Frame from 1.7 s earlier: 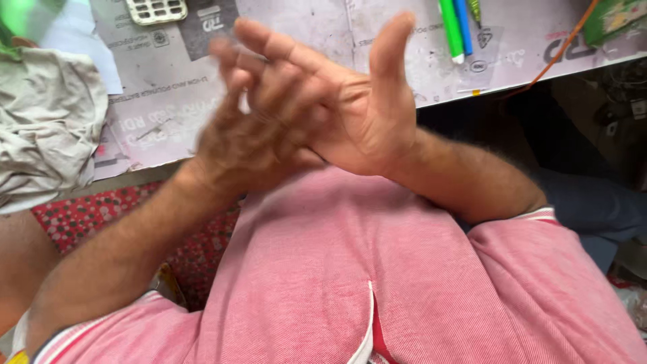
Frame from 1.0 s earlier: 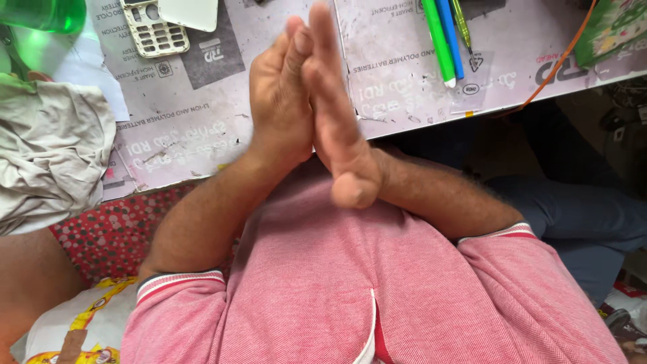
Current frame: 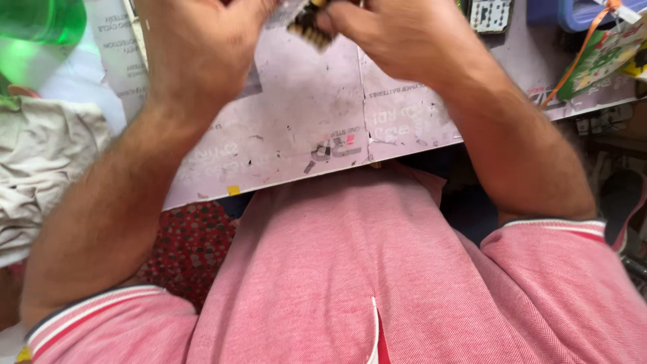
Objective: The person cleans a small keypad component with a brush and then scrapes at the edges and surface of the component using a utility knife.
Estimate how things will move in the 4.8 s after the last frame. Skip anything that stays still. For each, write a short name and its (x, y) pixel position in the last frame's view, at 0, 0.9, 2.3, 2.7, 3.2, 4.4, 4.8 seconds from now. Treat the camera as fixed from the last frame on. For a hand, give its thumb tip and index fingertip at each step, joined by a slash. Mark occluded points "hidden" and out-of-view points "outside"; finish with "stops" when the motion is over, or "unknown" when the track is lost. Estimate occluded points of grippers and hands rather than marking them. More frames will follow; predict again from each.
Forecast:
black phone keypad with yellowish keys: (311, 25) (334, 56) (334, 67) (341, 64) (335, 59) (326, 62) (329, 65)
green utility knife: (461, 25) (461, 25) (461, 25) (461, 25) (461, 25) (463, 29) (425, 55)
right hand: (324, 24)/(319, 19) (367, 42)/(349, 34) (363, 54)/(358, 58) (369, 38)/(361, 49) (370, 41)/(360, 47) (465, 52)/(472, 40) (437, 58)/(433, 11)

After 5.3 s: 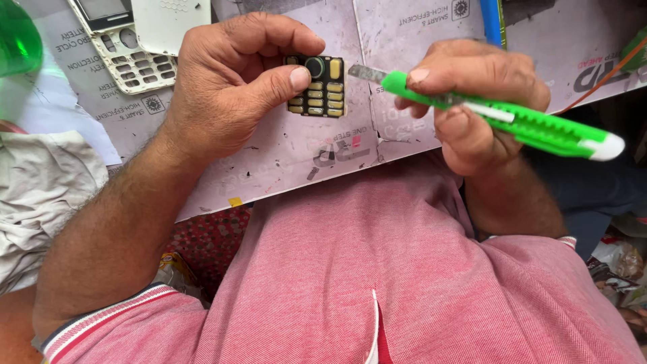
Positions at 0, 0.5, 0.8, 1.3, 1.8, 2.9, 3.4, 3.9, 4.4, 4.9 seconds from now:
black phone keypad with yellowish keys: (317, 86) (322, 88) (324, 98) (323, 93) (338, 96) (320, 60) (323, 64) stops
green utility knife: (495, 113) (472, 124) (477, 126) (450, 113) (463, 115) (408, 128) (412, 137) (404, 146) (406, 144) (409, 144)
left hand: (305, 77)/(309, 54) (310, 80)/(317, 56) (313, 88)/(318, 68) (308, 84)/(307, 60) (328, 103)/(328, 82) (320, 73)/(312, 66) (317, 79)/(307, 69) (316, 83)/(309, 72) stops
right hand: (438, 117)/(426, 77) (406, 97)/(412, 76) (406, 104)/(411, 80) (374, 99)/(385, 62) (357, 86)/(369, 73) (343, 94)/(345, 65) (350, 105)/(355, 83) (340, 106)/(343, 86) (343, 102)/(345, 82) (345, 100)/(346, 83)

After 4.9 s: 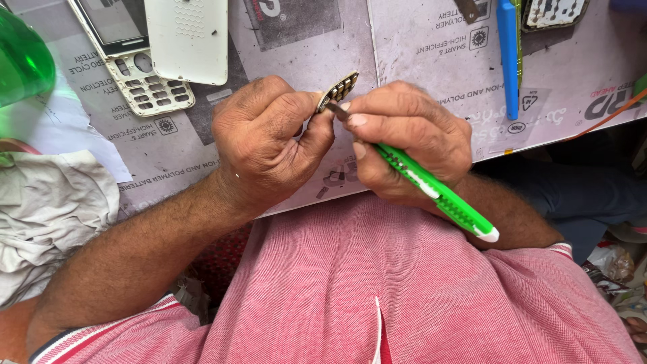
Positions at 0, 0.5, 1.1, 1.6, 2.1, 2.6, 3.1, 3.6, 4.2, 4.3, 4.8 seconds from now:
black phone keypad with yellowish keys: (337, 92) (337, 93) (339, 93) (340, 93) (338, 94) (337, 94) (340, 92) (341, 91) (354, 97) (355, 103) (363, 104)
green utility knife: (422, 181) (420, 175) (420, 181) (427, 181) (430, 175) (427, 171) (429, 180) (430, 174) (466, 142) (474, 141) (481, 137)
left hand: (330, 107)/(321, 104) (329, 108)/(320, 106) (326, 107)/(321, 101) (329, 108)/(322, 102) (329, 106)/(322, 103) (331, 106)/(322, 103) (331, 105)/(324, 102) (331, 103)/(324, 101) (337, 131)/(329, 114) (339, 137)/(332, 114) (330, 129)/(323, 73)
right hand: (357, 129)/(359, 120) (354, 122)/(357, 113) (348, 123)/(350, 111) (359, 127)/(362, 118) (362, 127)/(364, 117) (358, 122)/(363, 112) (354, 125)/(360, 110) (367, 127)/(371, 116) (387, 103)/(425, 73) (387, 107)/(429, 82) (393, 98)/(433, 78)

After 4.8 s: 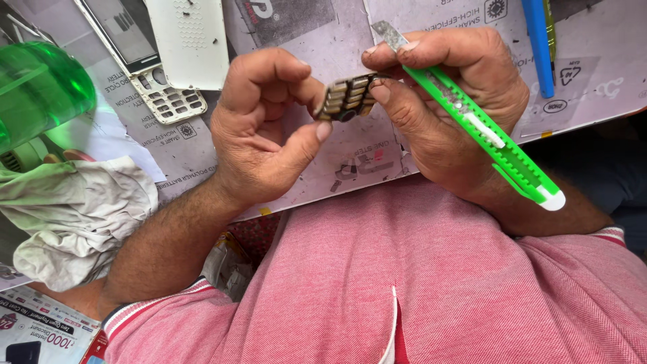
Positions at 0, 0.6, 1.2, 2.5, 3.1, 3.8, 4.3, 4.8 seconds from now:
black phone keypad with yellowish keys: (347, 97) (338, 78) (311, 64) (305, 65) (306, 65) (307, 68) (308, 71) (311, 78)
green utility knife: (475, 122) (460, 121) (430, 162) (418, 150) (421, 150) (416, 155) (407, 161) (397, 158)
left hand: (320, 124)/(301, 70) (328, 109)/(326, 80) (325, 100)/(310, 82) (316, 94)/(306, 81) (319, 93)/(306, 81) (310, 95)/(302, 70) (299, 97)/(307, 63) (301, 99)/(287, 55)
right hand: (380, 88)/(415, 64) (391, 88)/(417, 54) (356, 123)/(358, 107) (343, 106)/(355, 95) (344, 105)/(355, 94) (344, 113)/(347, 101) (335, 124)/(339, 110) (330, 128)/(332, 114)

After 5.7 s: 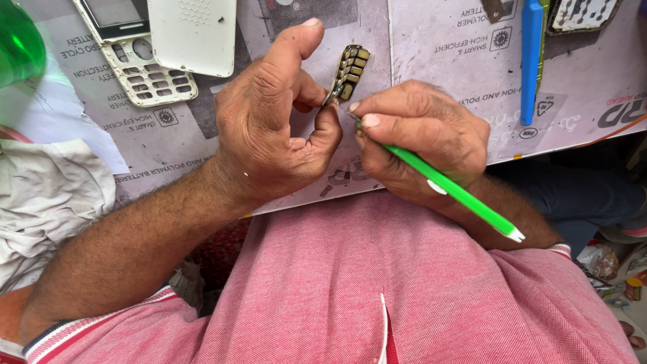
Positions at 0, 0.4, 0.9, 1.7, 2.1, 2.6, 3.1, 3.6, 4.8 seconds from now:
black phone keypad with yellowish keys: (348, 74) (349, 76) (351, 75) (354, 74) (356, 73) (358, 77) (351, 71) (376, 86) (376, 112)
green utility knife: (437, 179) (440, 176) (442, 176) (444, 175) (444, 175) (450, 175) (484, 180) (505, 187) (526, 152)
left hand: (326, 95)/(310, 29) (327, 95)/(309, 27) (330, 95)/(307, 24) (327, 95)/(310, 31) (330, 93)/(312, 29) (332, 93)/(314, 30) (331, 88)/(342, 61) (345, 119)/(339, 81) (359, 144)/(359, 41)
right hand: (358, 133)/(373, 121) (357, 132)/(373, 119) (360, 128)/(377, 120) (362, 121)/(380, 116) (362, 130)/(381, 118) (368, 117)/(389, 111) (391, 129)/(427, 116) (410, 137)/(455, 124) (416, 111)/(447, 94)

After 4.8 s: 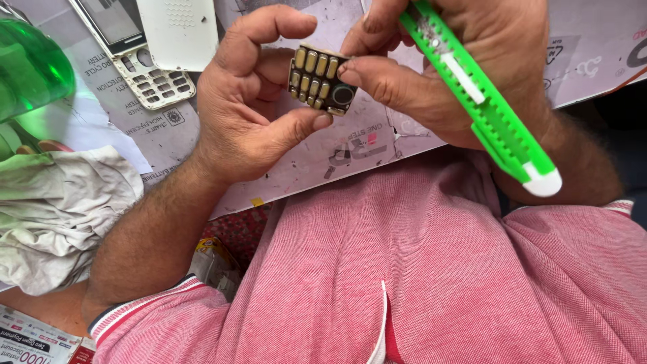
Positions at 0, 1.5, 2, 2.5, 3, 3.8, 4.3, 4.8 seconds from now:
black phone keypad with yellowish keys: (322, 80) (285, 52) (283, 49) (282, 51) (283, 52) (284, 52) (286, 58) (327, 81)
green utility knife: (472, 89) (415, 137) (397, 135) (401, 126) (409, 128) (409, 127) (430, 124) (453, 108)
left hand: (324, 118)/(295, 20) (312, 71)/(302, 50) (308, 67)/(297, 45) (311, 67)/(299, 48) (312, 68)/(299, 47) (312, 69)/(300, 49) (303, 88)/(301, 52) (298, 96)/(320, 52)
right hand: (357, 71)/(373, 46) (359, 111)/(364, 82) (335, 100)/(340, 82) (341, 88)/(343, 69) (344, 88)/(348, 70) (340, 82)/(346, 67) (362, 82)/(379, 60) (381, 72)/(410, 46)

